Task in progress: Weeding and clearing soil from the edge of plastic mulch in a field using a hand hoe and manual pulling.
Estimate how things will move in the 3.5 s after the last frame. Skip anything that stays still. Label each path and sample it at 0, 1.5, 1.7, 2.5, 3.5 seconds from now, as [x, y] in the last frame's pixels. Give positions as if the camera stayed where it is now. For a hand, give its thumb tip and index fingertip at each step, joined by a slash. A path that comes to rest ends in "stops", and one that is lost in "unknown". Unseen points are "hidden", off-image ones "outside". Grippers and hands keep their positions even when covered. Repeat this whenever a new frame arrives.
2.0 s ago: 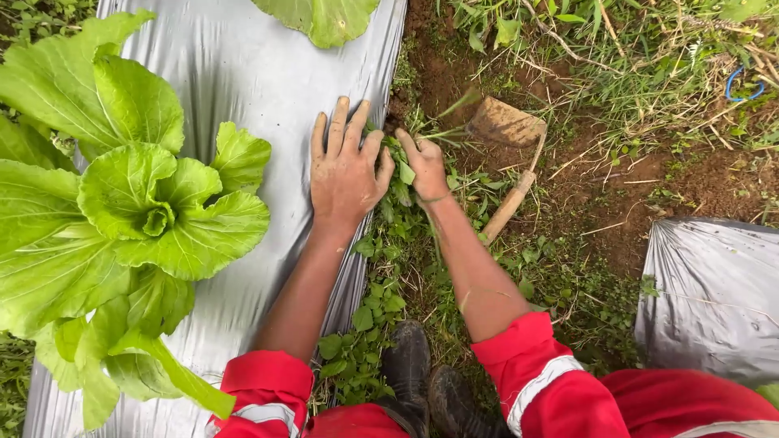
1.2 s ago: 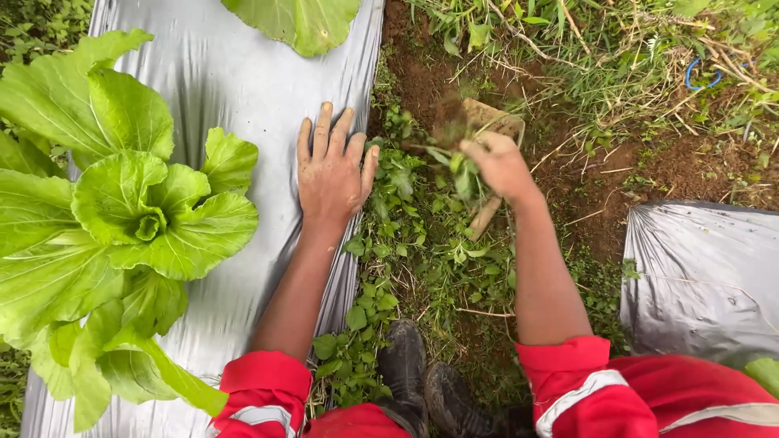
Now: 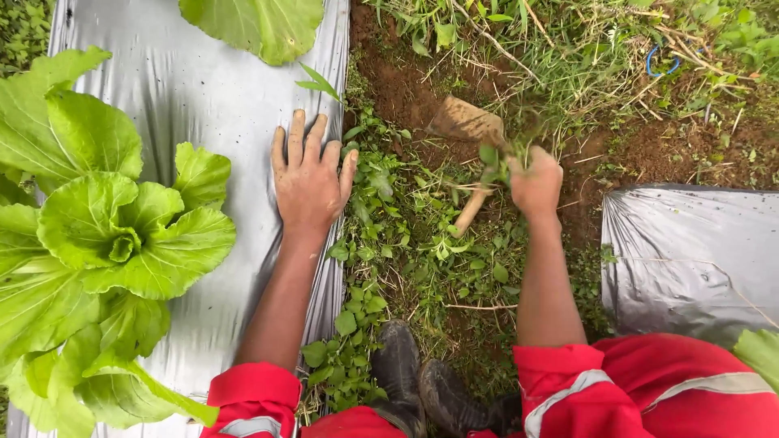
dry plant stalk: hidden hidden hidden [412, 128] [390, 86]
right hand: [510, 163]/[518, 164] outside [508, 94]/[521, 78] [423, 144]/[422, 143] [399, 114]/[442, 57]

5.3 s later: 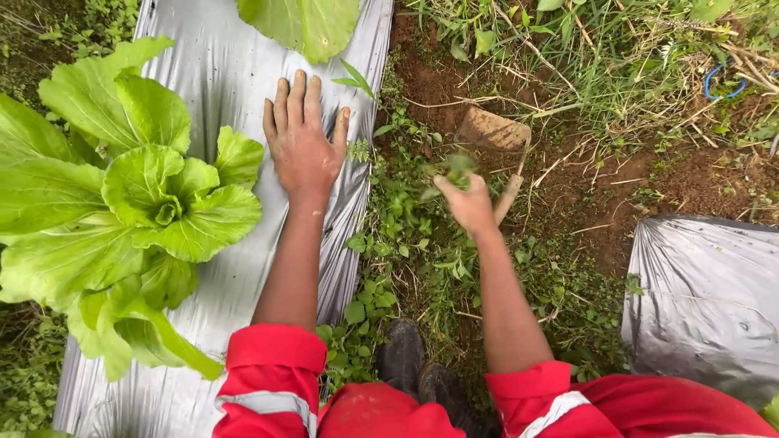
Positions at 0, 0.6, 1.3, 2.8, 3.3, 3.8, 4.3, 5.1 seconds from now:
bunch of broad-leaved weeds: [453, 173] [387, 146] [414, 182] [452, 142] [417, 126] [430, 122] [467, 123] [452, 161]
right hand: [442, 190]/[449, 194] [374, 162]/[380, 143] [422, 188]/[428, 195] [426, 150]/[444, 144] [418, 141]/[411, 122] [403, 128]/[425, 111] [446, 128]/[456, 126] [420, 189]/[440, 162]

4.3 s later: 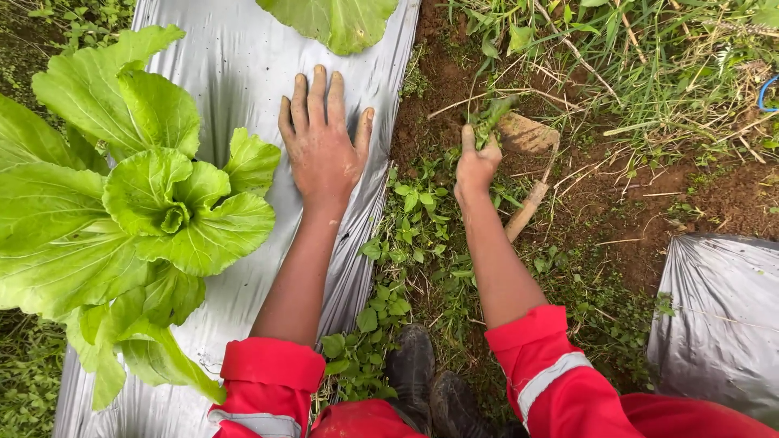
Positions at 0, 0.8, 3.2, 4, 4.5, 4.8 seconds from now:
hand hoe with wooden handle: [529, 134] [529, 134] [529, 134] [529, 134] [520, 141] [507, 161]
bunch of broad-leaved weeds: [489, 122] [471, 162] [573, 0] [562, 59] hidden hidden
right hand: [467, 126]/[476, 123] [437, 191]/[458, 163] outside [543, 97]/[623, 22] [515, 196]/[533, 189] [512, 199]/[506, 197]

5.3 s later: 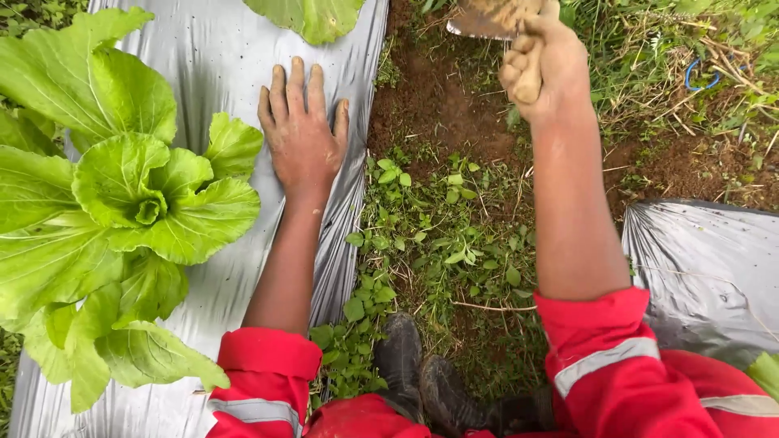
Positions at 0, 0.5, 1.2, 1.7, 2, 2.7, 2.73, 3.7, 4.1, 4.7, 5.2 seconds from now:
hand hoe with wooden handle: [493, 17] [527, 54] [566, 95] [560, 180] [510, 174] [512, 140] [519, 134] [493, 143] [485, 140] [444, 123] [458, 114]
left hand: [345, 100]/[314, 65] [346, 102]/[317, 68] [348, 107]/[318, 66] [503, 223]/[498, 166] [475, 244]/[484, 199] [473, 243]/[465, 212] stops
right hand: [528, 21]/[524, 27] [614, 32]/[636, 29] [555, 147]/[559, 158] [538, 227]/[523, 234] [509, 219]/[484, 234] [541, 175]/[528, 203] [546, 174]/[528, 200] [526, 173]/[511, 204] [522, 166]/[506, 200] [468, 175]/[475, 184] [479, 168]/[488, 178]

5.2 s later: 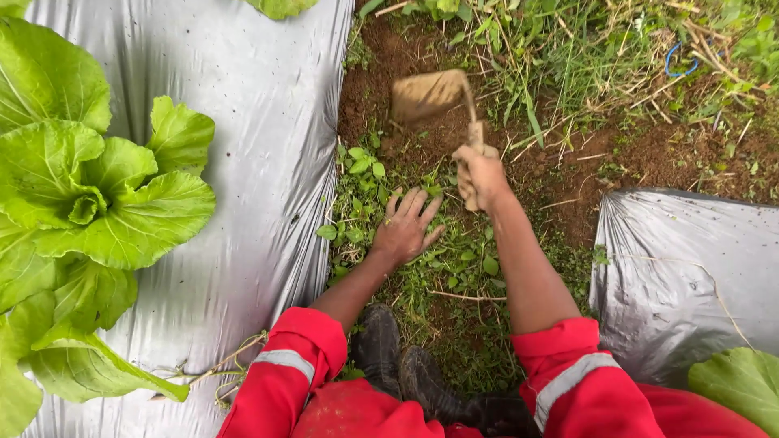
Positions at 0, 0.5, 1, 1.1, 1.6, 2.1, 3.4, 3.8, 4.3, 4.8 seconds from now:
hand hoe with wooden handle: [431, 95] [425, 104] [444, 167] [444, 164] [467, 144] [453, 174] [522, 235] outside outside [578, 153]
clump of scraped weeds and soil: hidden hidden [438, 202] [438, 202] [438, 202] [444, 206] [474, 263] [581, 45] outside outside
left hand: [442, 228]/[438, 198] [443, 229]/[438, 199] [440, 226]/[437, 183] [440, 230]/[434, 187] [443, 234]/[435, 195] [442, 243]/[458, 203] [492, 252]/[514, 258] [559, 6]/[628, 2] [511, 6]/outside [470, 157]/[480, 115]
right hand: [454, 152]/[462, 163] [449, 162]/[451, 168] [448, 234]/[445, 240] [447, 236]/[446, 242] [468, 203]/[464, 209] [442, 245]/[443, 251] [487, 326]/[501, 360] [552, 127]/[559, 168] [710, 100]/[700, 141] [530, 218]/[531, 241]

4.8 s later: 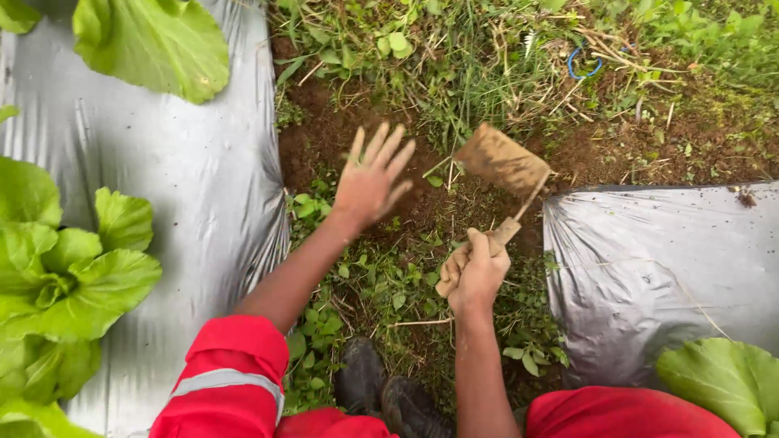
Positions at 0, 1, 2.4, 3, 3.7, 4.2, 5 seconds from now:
hand hoe with wooden handle: [506, 162] [372, 172] [390, 150] [403, 141] stops
small leafy weed sprig: hidden [299, 201] [299, 201] [299, 201] [299, 201] [320, 208] [332, 194]
left hand: [412, 181]/[414, 142] [377, 242]/[374, 226] [347, 227]/[347, 215] [255, 122]/[216, 92] stops
right hand: [469, 230]/[471, 253] [384, 210]/[395, 226] [390, 204]/[402, 213] [328, 168]/[341, 180] [356, 190]/[355, 208] [335, 192]/[343, 209] [364, 184]/[363, 204]

